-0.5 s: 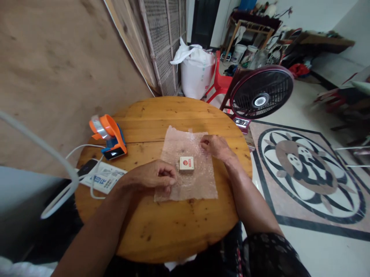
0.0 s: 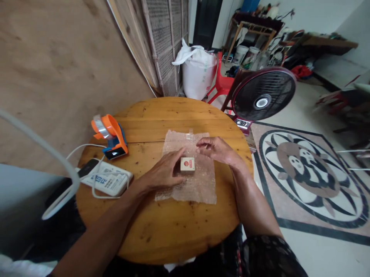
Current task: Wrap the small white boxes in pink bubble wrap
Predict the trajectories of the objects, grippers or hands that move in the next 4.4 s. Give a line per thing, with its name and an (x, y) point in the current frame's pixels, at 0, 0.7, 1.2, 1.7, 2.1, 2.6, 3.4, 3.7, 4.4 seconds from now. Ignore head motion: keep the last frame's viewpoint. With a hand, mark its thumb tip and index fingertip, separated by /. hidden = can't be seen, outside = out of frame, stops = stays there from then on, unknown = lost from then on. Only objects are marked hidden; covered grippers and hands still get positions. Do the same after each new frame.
small white box with red logo: (187, 165) (224, 147) (225, 146) (225, 146) (225, 146) (225, 146) (225, 146) (225, 146) (222, 137)
pink bubble wrap sheet: (187, 168) (185, 162) (179, 160) stops
left hand: (184, 179)/(187, 149) (183, 181)/(185, 151) (181, 182)/(187, 156) (180, 182)/(185, 155) (181, 179)/(184, 157) (182, 179)/(183, 155) (190, 184)/(190, 171) (197, 191)/(200, 178) (191, 191)/(197, 183)
right hand: (198, 151)/(197, 150) (223, 149)/(222, 142) (186, 168)/(179, 153) unknown

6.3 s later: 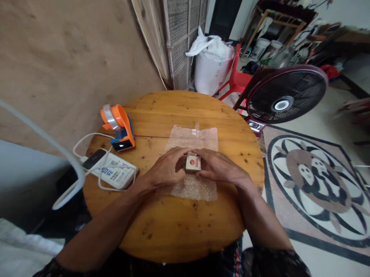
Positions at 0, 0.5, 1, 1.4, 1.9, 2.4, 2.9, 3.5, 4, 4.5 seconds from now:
small white box with red logo: (193, 163) (192, 163) (193, 164) (192, 164) (191, 168) (190, 168) (191, 174) stops
pink bubble wrap sheet: (192, 162) (192, 162) (190, 163) (189, 163) (186, 163) (189, 163) (185, 164) (187, 160) (194, 161) (194, 161)
left hand: (180, 169)/(193, 151) (184, 169)/(195, 154) (185, 169)/(195, 155) (185, 170)/(195, 156) (186, 175)/(194, 162) (188, 173)/(195, 162) (189, 177)/(196, 167) (188, 169)/(183, 172) (184, 170)/(182, 173) (184, 170)/(182, 173)
right hand: (200, 173)/(190, 151) (208, 169)/(199, 156) unknown

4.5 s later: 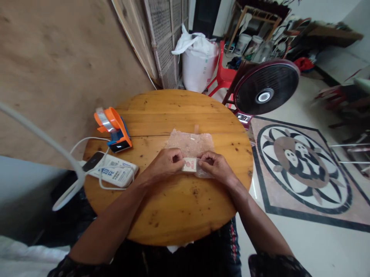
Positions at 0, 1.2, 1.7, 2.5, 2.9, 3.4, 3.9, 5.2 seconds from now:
left hand: (182, 162)/(180, 165) (183, 161)/(182, 164) (183, 161)/(182, 164) (185, 159)/(181, 162) (167, 172)/(156, 158) (170, 164)/(166, 160) (177, 163)/(175, 169) (186, 167)/(190, 168)
right hand: (199, 162)/(202, 165) (195, 167)/(191, 164) (197, 165)/(191, 163) (197, 166)/(190, 161) (195, 167)/(190, 163) (195, 167)/(191, 164) (194, 166)/(195, 166) (196, 165)/(192, 164)

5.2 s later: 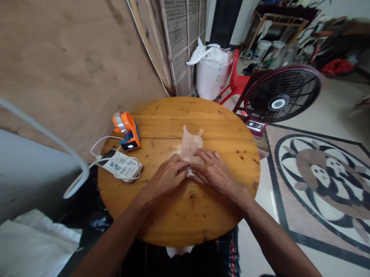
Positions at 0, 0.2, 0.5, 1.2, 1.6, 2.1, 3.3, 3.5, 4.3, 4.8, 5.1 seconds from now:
pink bubble wrap sheet: (191, 155) (192, 154) (194, 153) (199, 160) (200, 161) (199, 161) (199, 160) (199, 161) (192, 156) stops
left hand: (185, 170)/(189, 172) (186, 171)/(191, 165) (188, 171)/(193, 167) (186, 170)/(189, 167) (187, 169)/(191, 167) (189, 168)/(191, 168) (189, 169)/(192, 168) (188, 169)/(192, 168) (189, 171)/(191, 170) (188, 171)/(191, 163) (189, 168)/(190, 158)
right hand: (194, 169)/(191, 167) (194, 170)/(190, 165) (194, 170)/(192, 161) (207, 148)/(209, 154) (199, 142)/(201, 146) (202, 141)/(204, 145) (207, 169)/(210, 159) (208, 167)/(210, 159) (194, 160)/(199, 152) (194, 169)/(199, 155) (194, 172)/(194, 155)

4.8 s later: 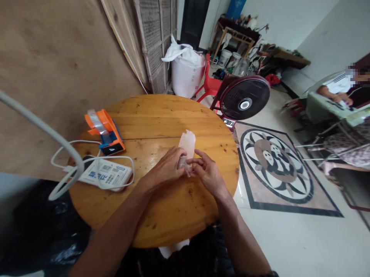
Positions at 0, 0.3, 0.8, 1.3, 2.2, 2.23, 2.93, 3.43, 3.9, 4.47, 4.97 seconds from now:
small white box with red logo: (185, 165) (186, 167) (184, 167) (186, 169) (189, 168) (189, 168) (188, 170) (189, 167) (186, 173) (189, 177) (189, 176)
pink bubble wrap sheet: (187, 153) (187, 152) (187, 154) (188, 154) (188, 156) (188, 155) (188, 156) (188, 153) (185, 162) stops
right hand: (193, 165)/(194, 152) (192, 167)/(190, 152) (194, 167)/(195, 152) (189, 173)/(188, 157) (197, 160)/(191, 153) (196, 160)/(189, 154) (189, 180)/(188, 160) (192, 174)/(189, 161) (194, 175)/(190, 165) (197, 179)/(190, 171) (197, 179)/(190, 172)

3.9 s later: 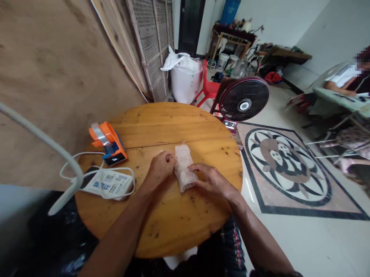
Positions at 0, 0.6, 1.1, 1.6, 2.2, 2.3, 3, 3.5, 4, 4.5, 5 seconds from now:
small white box with red logo: (187, 178) (190, 183) (189, 182) (187, 181) (183, 173) (183, 171) (182, 168) (183, 169) (185, 171) stops
pink bubble wrap sheet: (184, 168) (187, 170) (185, 168) (184, 168) (182, 163) (182, 163) (181, 160) (181, 159) (183, 161) (183, 163) (182, 165)
right hand: (195, 181)/(190, 170) (198, 185)/(190, 177) (197, 185)/(190, 178) (196, 184)/(189, 177) (188, 171)/(183, 166) (187, 168)/(183, 162) (187, 166)/(186, 161) (187, 165)/(182, 164) (188, 163)/(183, 165) (182, 182)/(181, 165) (183, 181)/(181, 170)

